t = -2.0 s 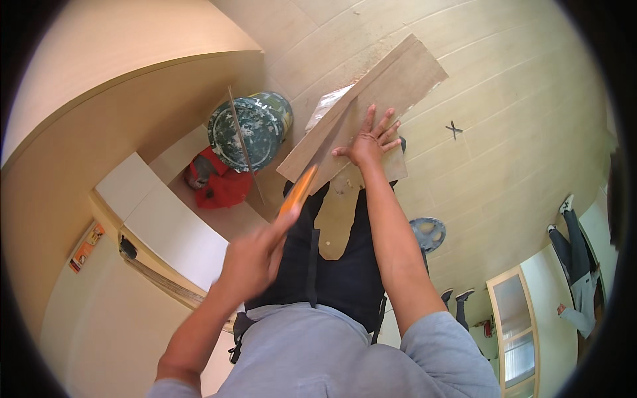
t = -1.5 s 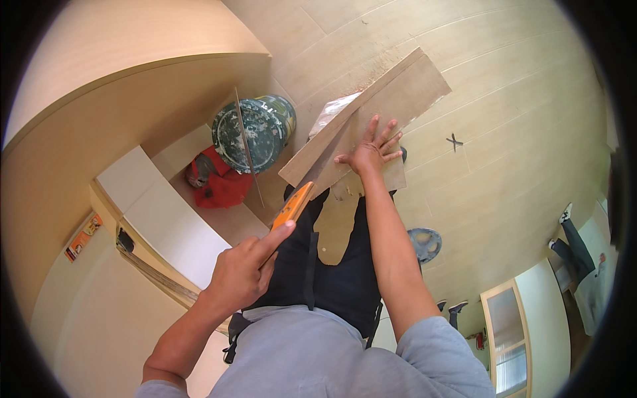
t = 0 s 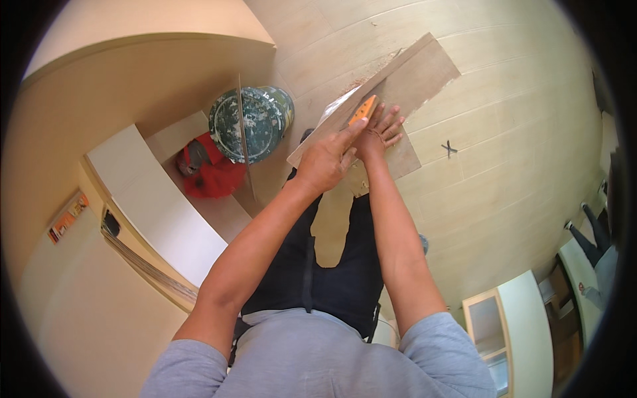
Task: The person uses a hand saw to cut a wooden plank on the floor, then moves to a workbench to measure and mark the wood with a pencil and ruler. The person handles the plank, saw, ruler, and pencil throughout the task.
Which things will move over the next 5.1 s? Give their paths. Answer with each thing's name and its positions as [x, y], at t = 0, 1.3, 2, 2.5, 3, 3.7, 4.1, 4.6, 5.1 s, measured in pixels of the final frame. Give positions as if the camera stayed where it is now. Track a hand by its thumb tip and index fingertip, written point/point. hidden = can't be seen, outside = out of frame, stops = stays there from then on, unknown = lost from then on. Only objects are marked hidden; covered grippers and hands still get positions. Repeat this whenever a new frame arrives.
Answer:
hand saw with orange handle: [367, 105] [335, 150] [330, 115] [367, 101] [367, 94] [329, 161] [373, 85] stops
long wooden plank: [385, 99] [383, 101] [362, 97] [388, 99] [387, 95] [388, 87] [392, 87] stops
left hand: [353, 151]/[366, 117] [303, 219]/[323, 180] [317, 172]/[322, 133] [345, 150]/[359, 112] [343, 143]/[357, 107] [308, 238]/[315, 192] [363, 133]/[371, 100] [355, 142]/[363, 107] [352, 137]/[361, 104]
right hand: [345, 139]/[386, 105] [341, 146]/[386, 105] [322, 165]/[351, 117] [353, 151]/[395, 121] [402, 155]/[437, 147] [347, 144]/[392, 102] [356, 136]/[393, 102] stops

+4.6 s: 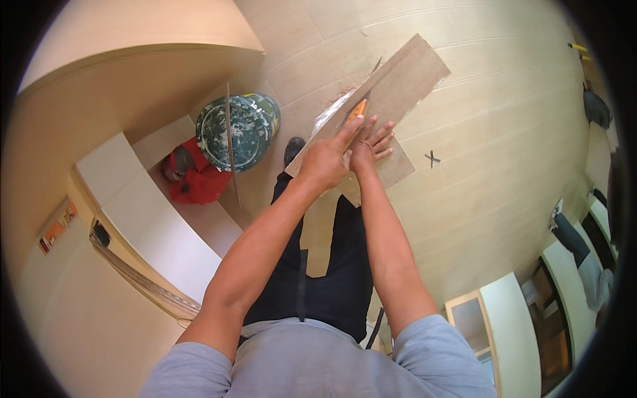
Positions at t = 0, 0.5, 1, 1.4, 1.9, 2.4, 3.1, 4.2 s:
hand saw with orange handle: [359, 107] [360, 105] [336, 139] [333, 156] [344, 132] [330, 143] [339, 129] [324, 156]
left hand: [341, 158]/[350, 125] [338, 153]/[348, 121] [314, 195]/[321, 159] [312, 219]/[326, 176] [325, 188]/[336, 151] [309, 196]/[315, 162] [312, 171]/[326, 140] [301, 208]/[322, 172]

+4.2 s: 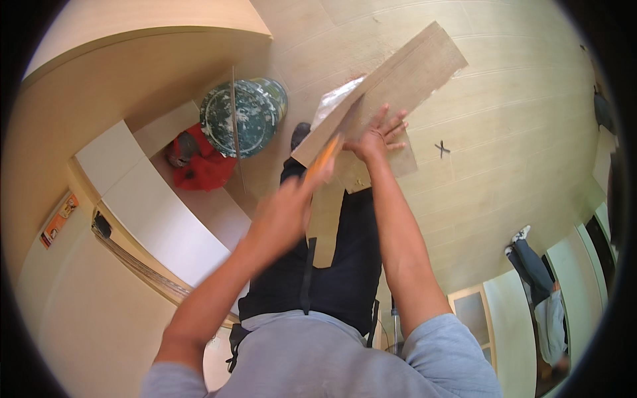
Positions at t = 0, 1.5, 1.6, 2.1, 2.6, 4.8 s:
hand saw with orange handle: [334, 143] [349, 116] [352, 113] [315, 168] [308, 189] [350, 115]
long wooden plank: [388, 92] [391, 83] [391, 82] [390, 84] [389, 86] [401, 85]
left hand: [309, 198]/[332, 160] [325, 169]/[346, 137] [330, 160]/[350, 128] [291, 227]/[309, 191] [298, 242]/[323, 198] [324, 164]/[345, 132]

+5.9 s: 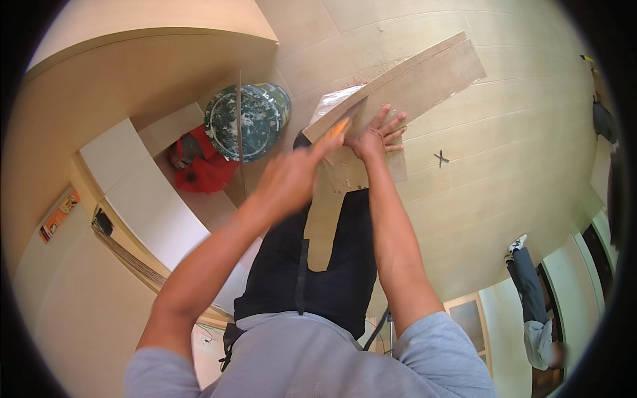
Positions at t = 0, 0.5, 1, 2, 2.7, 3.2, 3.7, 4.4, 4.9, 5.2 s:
hand saw with orange handle: [342, 125] [353, 112] [332, 137] [372, 100] [331, 157] [351, 117] [338, 101] [302, 122] [291, 151] [300, 130]
long wooden plank: [399, 92] [400, 87] [403, 87] [418, 85] [408, 81] [403, 77] [392, 60] [357, 53] stops
box stand with square wooden top: [356, 165] [356, 165] [356, 165] [356, 165] [356, 165] [356, 165] [355, 150] [343, 148] stops
left hand: [313, 171]/[343, 136] [330, 152]/[349, 124] [301, 192]/[331, 152] [350, 147]/[369, 113] [307, 230]/[330, 174] [326, 171]/[342, 131] [320, 153]/[327, 112] [298, 169]/[293, 135] [293, 218]/[285, 174] [300, 182]/[295, 144]
right hand: [339, 140]/[392, 106] [345, 131]/[395, 102] [344, 138]/[395, 105] [355, 125]/[406, 96] [348, 137]/[395, 98] [348, 135]/[394, 96] [375, 153]/[395, 146] [343, 141]/[366, 100] [326, 146]/[347, 86] [328, 143]/[350, 83]

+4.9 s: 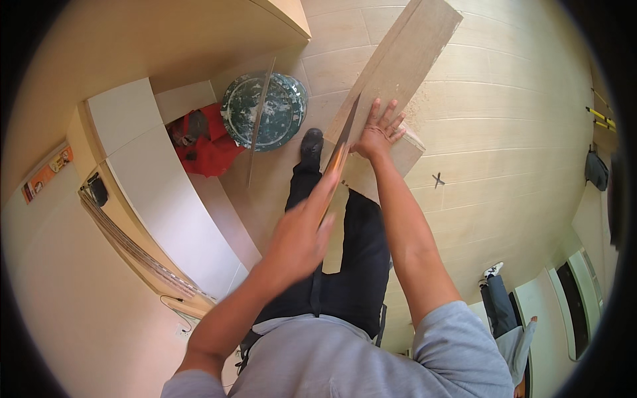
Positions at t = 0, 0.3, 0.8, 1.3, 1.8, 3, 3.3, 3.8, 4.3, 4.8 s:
hand saw with orange handle: [340, 152] [343, 133] [355, 126] [337, 144] [311, 176] [335, 131] [324, 148] [334, 133] [317, 171] [320, 156]
left hand: [330, 218]/[331, 174] [331, 183]/[338, 145] [344, 182]/[350, 144] [316, 192]/[327, 155] [297, 240]/[306, 190] [331, 181]/[335, 139] [323, 193]/[321, 159] [322, 179]/[326, 145] [302, 241]/[311, 197] [309, 198]/[314, 171]

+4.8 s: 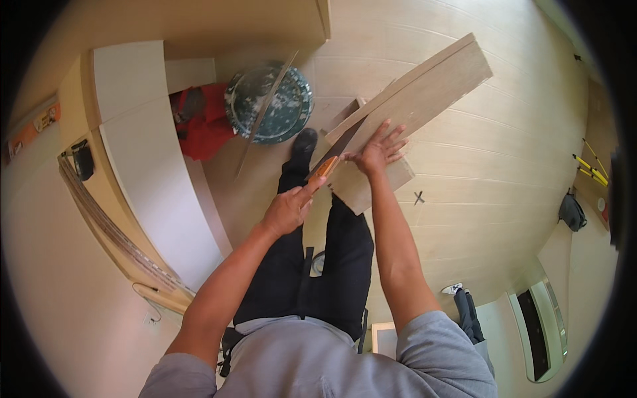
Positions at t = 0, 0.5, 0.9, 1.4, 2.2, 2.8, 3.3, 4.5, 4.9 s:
hand saw with orange handle: [328, 162] [326, 175] [337, 167] [334, 151] [336, 149] [327, 171] [328, 153] [365, 129] [368, 128]
long wooden plank: hidden hidden hidden [414, 96] [411, 93] [407, 93] [408, 93] [444, 126] [442, 131]
left hand: [309, 201]/[321, 176] [307, 226]/[322, 187] [312, 227]/[330, 186] [310, 190]/[322, 162] [312, 204]/[323, 171] [309, 229]/[316, 189] [309, 195]/[319, 165] [323, 155]/[351, 135] [332, 156]/[359, 129]

